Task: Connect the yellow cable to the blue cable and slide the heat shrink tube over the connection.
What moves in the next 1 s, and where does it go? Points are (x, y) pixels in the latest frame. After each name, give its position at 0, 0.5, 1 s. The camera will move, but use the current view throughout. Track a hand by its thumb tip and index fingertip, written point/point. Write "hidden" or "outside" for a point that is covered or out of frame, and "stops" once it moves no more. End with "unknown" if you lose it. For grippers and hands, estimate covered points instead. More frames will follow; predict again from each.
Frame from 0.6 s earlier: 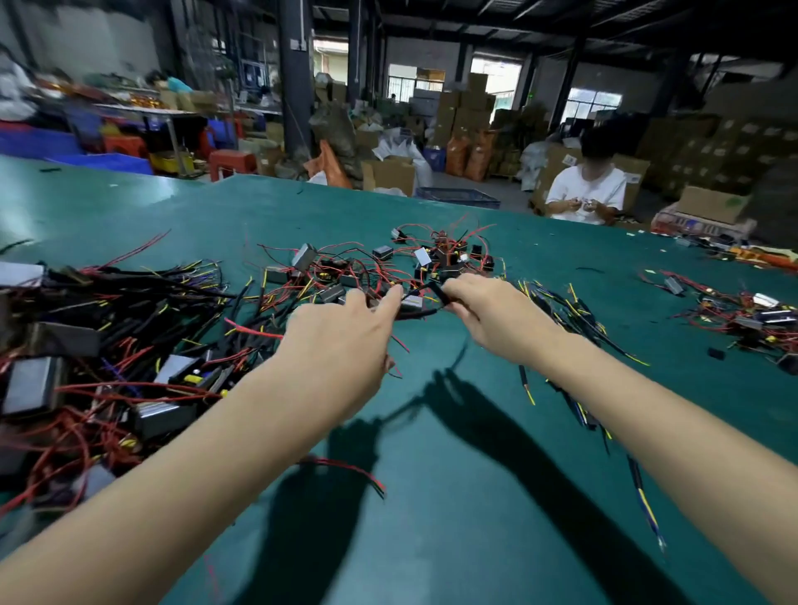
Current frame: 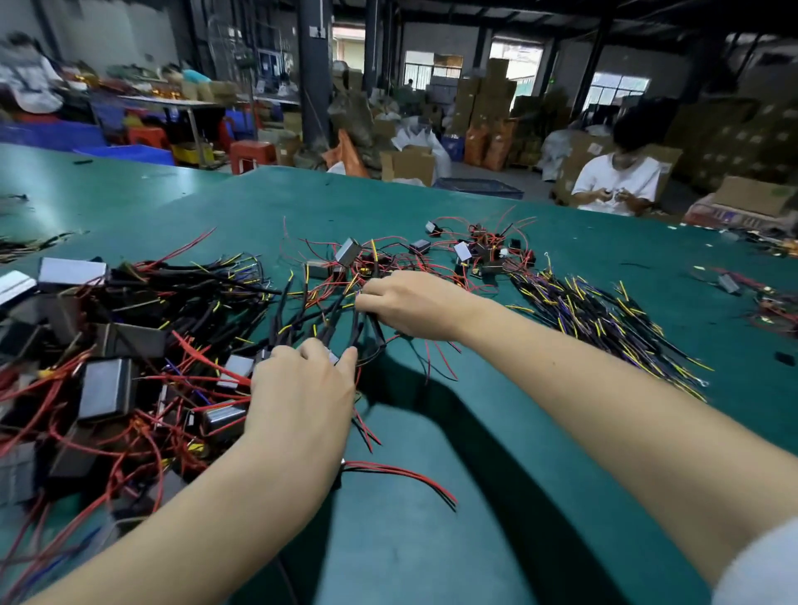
left hand: (329, 375)/(359, 332) (386, 405)/(388, 353) (357, 386)/(333, 380)
right hand: (380, 301)/(360, 299) (365, 332)/(341, 324) (363, 341)/(339, 325)

